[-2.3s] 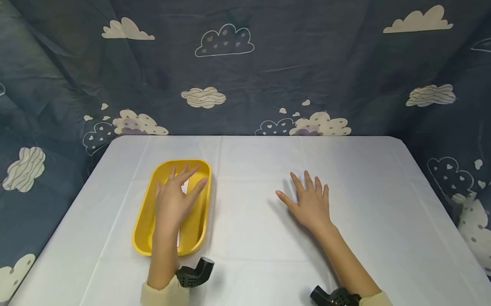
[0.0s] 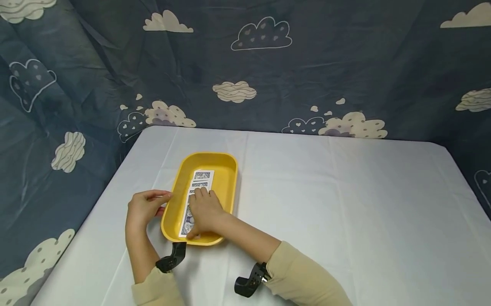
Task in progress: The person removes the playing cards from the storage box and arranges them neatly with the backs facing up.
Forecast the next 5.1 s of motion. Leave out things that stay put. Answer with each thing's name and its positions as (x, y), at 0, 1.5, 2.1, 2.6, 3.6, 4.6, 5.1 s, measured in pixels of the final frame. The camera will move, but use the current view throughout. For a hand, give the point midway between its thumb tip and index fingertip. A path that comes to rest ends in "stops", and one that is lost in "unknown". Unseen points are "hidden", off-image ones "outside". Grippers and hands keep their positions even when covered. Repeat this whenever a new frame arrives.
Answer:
blue-backed playing card: (188, 220) (250, 187) stops
blue-backed playing card: (197, 204) (197, 204) (197, 204) (197, 204) (191, 209) (192, 212) (195, 199)
right hand: (198, 218) (254, 187) (252, 182) (247, 162) (199, 211) (199, 213) (200, 199)

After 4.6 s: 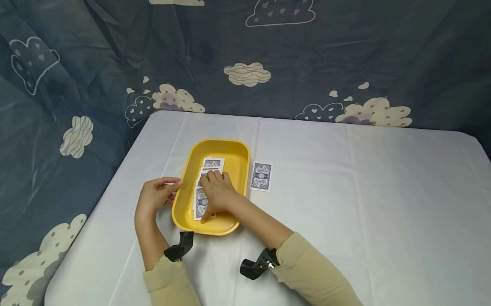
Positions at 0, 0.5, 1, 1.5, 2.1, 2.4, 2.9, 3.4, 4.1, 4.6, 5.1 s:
blue-backed playing card: (203, 203) (206, 190) (267, 169) (290, 180) (288, 178) stops
right hand: (210, 203) (211, 189) (271, 172) (294, 180) (291, 178) (291, 178) (288, 178) (274, 168) (213, 192) (207, 197) (209, 195)

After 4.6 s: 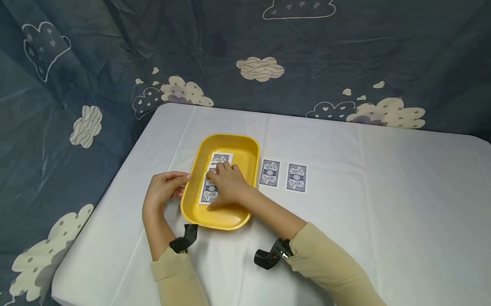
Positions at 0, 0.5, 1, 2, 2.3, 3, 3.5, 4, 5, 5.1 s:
blue-backed playing card: (209, 190) (210, 190) (209, 192) (231, 169) (286, 160) (328, 180) stops
right hand: (216, 192) (218, 191) (219, 193) (239, 170) (292, 162) (333, 182) (319, 169) (271, 164) (218, 190) (217, 190)

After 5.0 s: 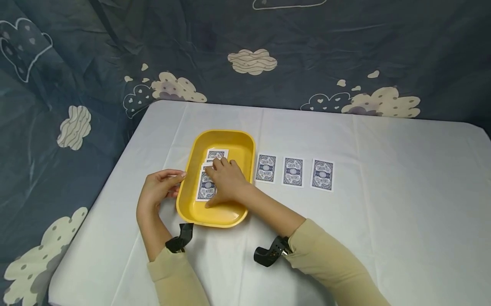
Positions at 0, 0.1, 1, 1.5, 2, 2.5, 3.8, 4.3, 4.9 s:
blue-backed playing card: (207, 184) (207, 185) (208, 173) (207, 177) (208, 185) (207, 185) (301, 153) (357, 180) (353, 178)
right hand: (214, 188) (213, 188) (214, 182) (215, 184) (216, 187) (214, 186) (308, 155) (361, 181) (358, 180)

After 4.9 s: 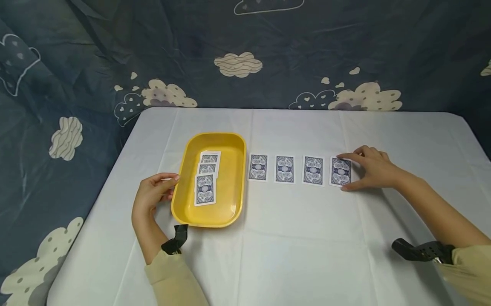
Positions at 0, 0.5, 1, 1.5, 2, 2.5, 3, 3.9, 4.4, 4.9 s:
blue-backed playing card: (205, 190) (205, 190) (205, 190) (205, 190) (204, 190) (202, 191) (200, 182) (361, 159) (370, 174) (365, 176)
right hand: (346, 174) (335, 165) (260, 158) (210, 183) (210, 189) (209, 191) (207, 182) (365, 161) (374, 178) (372, 167)

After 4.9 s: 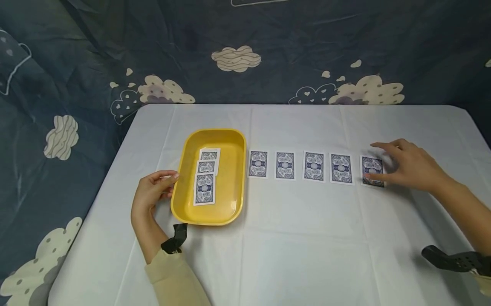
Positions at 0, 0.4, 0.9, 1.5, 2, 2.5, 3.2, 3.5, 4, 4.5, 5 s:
blue-backed playing card: (204, 189) (204, 189) (204, 189) (203, 188) (203, 189) (201, 189) (221, 162) (300, 140) (405, 168) (405, 173) hidden
right hand: (374, 163) (322, 145) (215, 172) (208, 187) (212, 188) (210, 188) (231, 161) (308, 143) (409, 172) (408, 174) (348, 149)

